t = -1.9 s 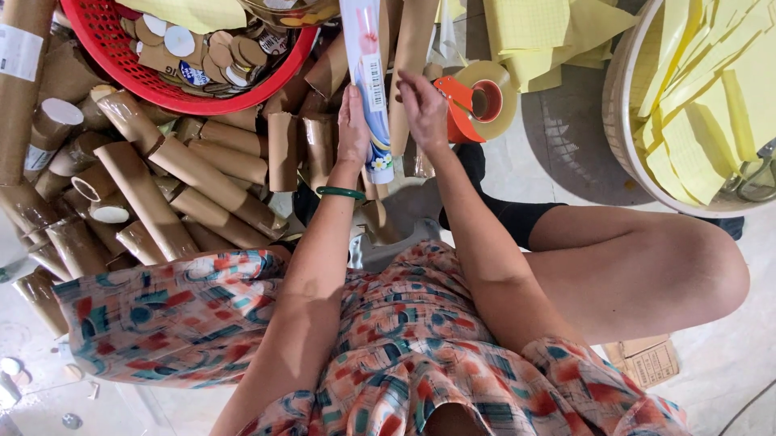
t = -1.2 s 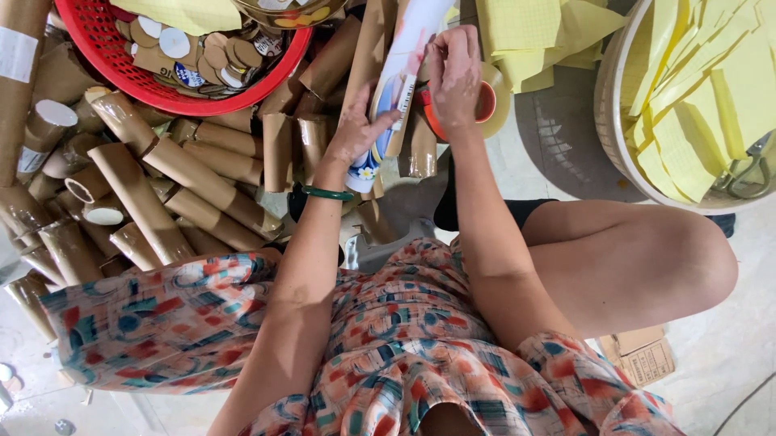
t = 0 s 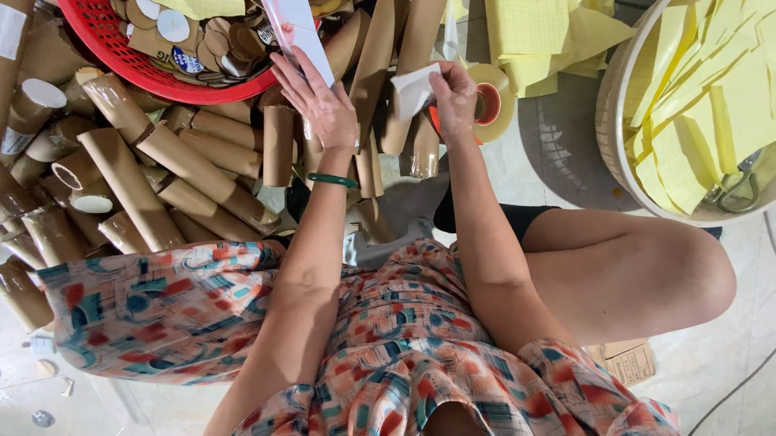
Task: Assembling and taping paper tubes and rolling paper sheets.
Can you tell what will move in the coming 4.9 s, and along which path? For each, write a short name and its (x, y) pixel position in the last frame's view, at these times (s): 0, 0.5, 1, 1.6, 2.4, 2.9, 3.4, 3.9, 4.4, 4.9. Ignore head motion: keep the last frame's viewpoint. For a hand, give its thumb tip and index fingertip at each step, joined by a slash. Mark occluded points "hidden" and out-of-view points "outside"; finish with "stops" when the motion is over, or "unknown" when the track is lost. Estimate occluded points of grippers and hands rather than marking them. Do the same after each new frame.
rolled baby poster: (303, 51) (281, 72) (280, 102) stops
white barcode label: (413, 90) (420, 70) (403, 82) (397, 105) (410, 69) (407, 71) (404, 73) (444, 99) (408, 74) (400, 73)
white label backing paper: hidden hidden hidden hidden hidden hidden (401, 50) (341, 43) hidden hidden
left hand: (336, 78)/(291, 49) (363, 73)/(316, 40) (419, 84)/(413, 68) (406, 112)/(421, 84) (416, 67)/(411, 54) (409, 69)/(409, 64) (382, 57)/(384, 55) (313, 45)/(313, 38) (394, 107)/(393, 96) (402, 118)/(392, 81)
right hand: (433, 74)/(429, 67) (440, 66)/(447, 53) (431, 74)/(432, 66) (431, 89)/(433, 88) (427, 66)/(429, 70) (422, 60)/(424, 64) (431, 62)/(432, 65) (464, 89)/(468, 92) (435, 78)/(435, 70) (432, 81)/(430, 75)

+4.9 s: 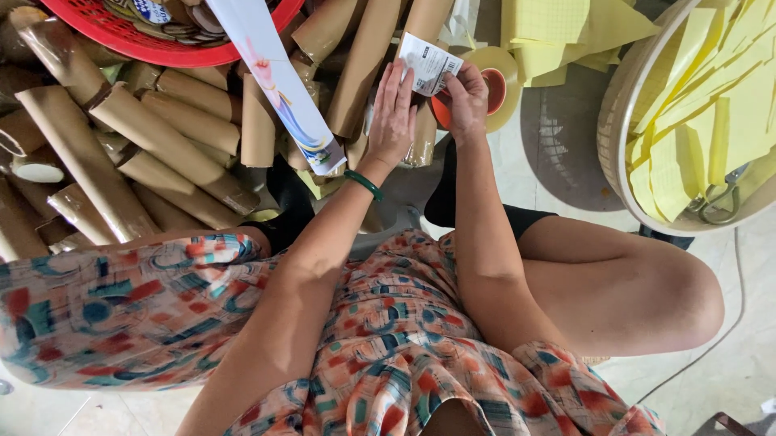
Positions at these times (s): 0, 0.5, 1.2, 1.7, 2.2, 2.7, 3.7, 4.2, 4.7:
rolled baby poster: (274, 75) (274, 75) (274, 75) (274, 75) (283, 58) (358, 79) (363, 60) (369, 12) outside
white barcode label: (428, 64) (432, 62) (436, 60) (434, 65) (407, 81) stops
long brown cardboard tube: (413, 51) (419, 55) (435, 68) (437, 62) (418, 68) stops
left hand: (412, 108)/(409, 67) (416, 101)/(392, 54) (435, 86)/(432, 79) (425, 75)/(403, 66) (336, 85)/(281, 63) (381, 77)/(362, 47) (367, 45)/(392, 47) outside outside
right hand: (447, 72)/(446, 66) (447, 66)/(453, 55) (438, 61)/(462, 29) (449, 44)/(452, 29) (419, 68)/(443, 37) (381, 54)/(375, 31) outside outside (470, 87)/(460, 58)

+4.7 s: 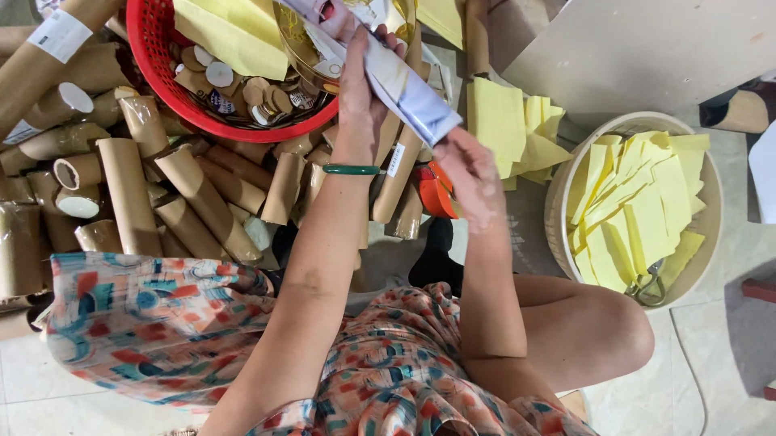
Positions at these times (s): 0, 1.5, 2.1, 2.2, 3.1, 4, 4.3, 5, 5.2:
rolled baby poster: (378, 63) (388, 71) (374, 77) (376, 80) (407, 135) (324, 114) (320, 123) (335, 118) (355, 93)
small white paper slip: hidden hidden hidden hidden hidden hidden (322, 69) (351, 61) (383, 106)
left hand: (361, 34)/(373, 29) (370, 28)/(373, 27) (360, 26)/(358, 27) (359, 34)/(362, 36) (410, 156)/(410, 136) (330, 127)/(318, 125) (319, 133)/(311, 128) (329, 124)/(332, 114) (351, 111)/(342, 91)
right hand: (444, 148)/(437, 130) (435, 143)/(433, 130) (412, 157)/(407, 144) (418, 158)/(414, 148) (402, 88)/(423, 69) (369, 40)/(366, 27) (340, 79)/(328, 65) (365, 74)/(375, 74) (394, 109)/(400, 103)

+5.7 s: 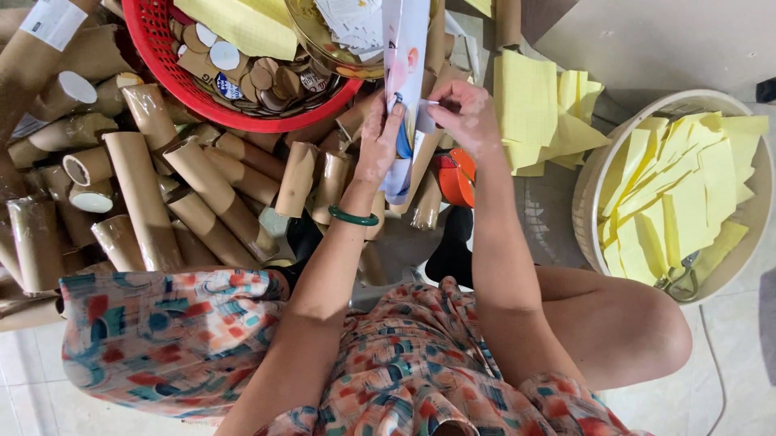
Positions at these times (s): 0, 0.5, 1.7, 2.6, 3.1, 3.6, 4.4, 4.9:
rolled baby poster: (403, 94) (399, 109) (443, 102) (478, 96) (472, 86) (476, 46) (538, 63) (572, 95)
large yellow grid paper sheet: (526, 103) (526, 103) (526, 103) (526, 103) (529, 73) (577, 63) (578, 143) (561, 208)
left hand: (398, 106)/(393, 90) (397, 110)/(388, 89) (452, 120)/(440, 98) (487, 109)/(475, 86) (480, 98)/(472, 81) (474, 38)/(482, 41) (516, 115)/(519, 85) (538, 142)/(536, 94)
right hand: (429, 112)/(431, 106) (414, 126)/(418, 117) (506, 126)/(506, 121) (504, 121)/(507, 125) (507, 99)/(520, 95) (575, 81)/(639, 72) (639, 166)/(666, 135) (657, 197)/(675, 207)

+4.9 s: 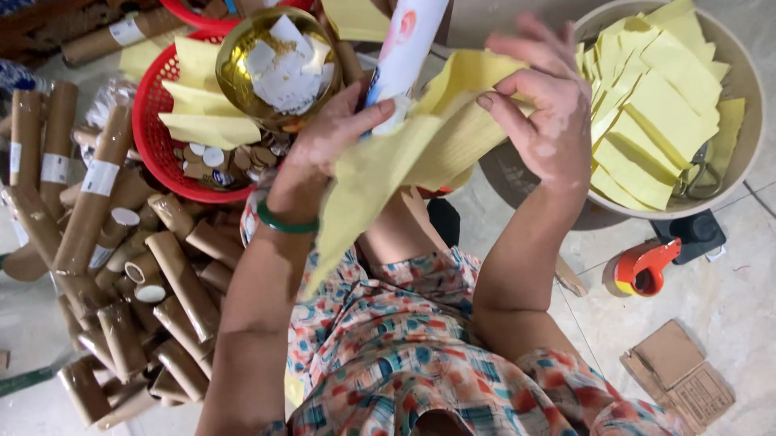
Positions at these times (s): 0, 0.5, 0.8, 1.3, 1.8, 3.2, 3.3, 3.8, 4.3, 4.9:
rolled baby poster: (400, 61) (275, 119) (336, 153) (344, 214) (382, 215) (309, 231) stops
large yellow grid paper sheet: (406, 145) (352, 212) (360, 219) (364, 195) (347, 203) (317, 233) (317, 231) (322, 236) (321, 235) (314, 236)
left hand: (388, 108)/(387, 77) (312, 111)/(296, 73) (348, 186)/(324, 139) (357, 210)/(365, 182) (386, 212)/(394, 190) (327, 240)/(320, 196) stops
right hand: (485, 91)/(500, 89) (350, 150)/(360, 140) (320, 136)/(324, 137) (378, 140)/(376, 134) (399, 120)/(397, 118) (411, 120)/(422, 127) (410, 117)/(419, 126) (428, 128)/(437, 124) (452, 158)/(459, 146) (439, 187)/(429, 170)

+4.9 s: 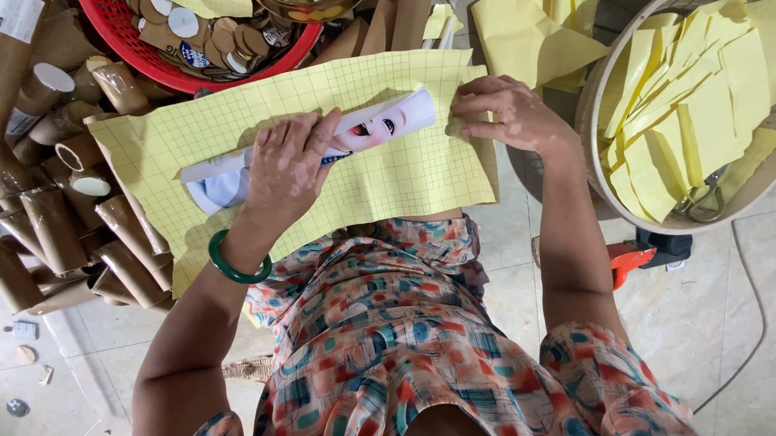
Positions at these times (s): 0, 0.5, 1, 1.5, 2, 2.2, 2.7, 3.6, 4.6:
rolled baby poster: (310, 149) (310, 149) (313, 151) (316, 168) (332, 178) (330, 178) (346, 180) (338, 198) (356, 181)
large yellow grid paper sheet: (306, 154) (297, 152) (296, 152) (305, 157) (317, 144) (315, 147) (330, 155) (328, 146) (323, 133)
yellow grid paper scrap: hidden (477, 145) (487, 131) (479, 56) (488, 60) stops
left hand: (327, 166)/(335, 111) (325, 165)/(333, 109) (327, 169)/(335, 110) (334, 171)/(346, 130) (340, 181)/(347, 137) (338, 179)/(347, 138) (390, 239)/(353, 145) (352, 208)/(370, 167) (357, 186)/(381, 150)
right hand: (465, 133)/(458, 109) (463, 137)/(467, 133) (491, 93)/(506, 93) (500, 35)/(494, 20) (409, 196)/(396, 180) (424, 199)/(403, 180) (471, 182)/(461, 171) (443, 190)/(446, 188) (375, 81)/(366, 46)

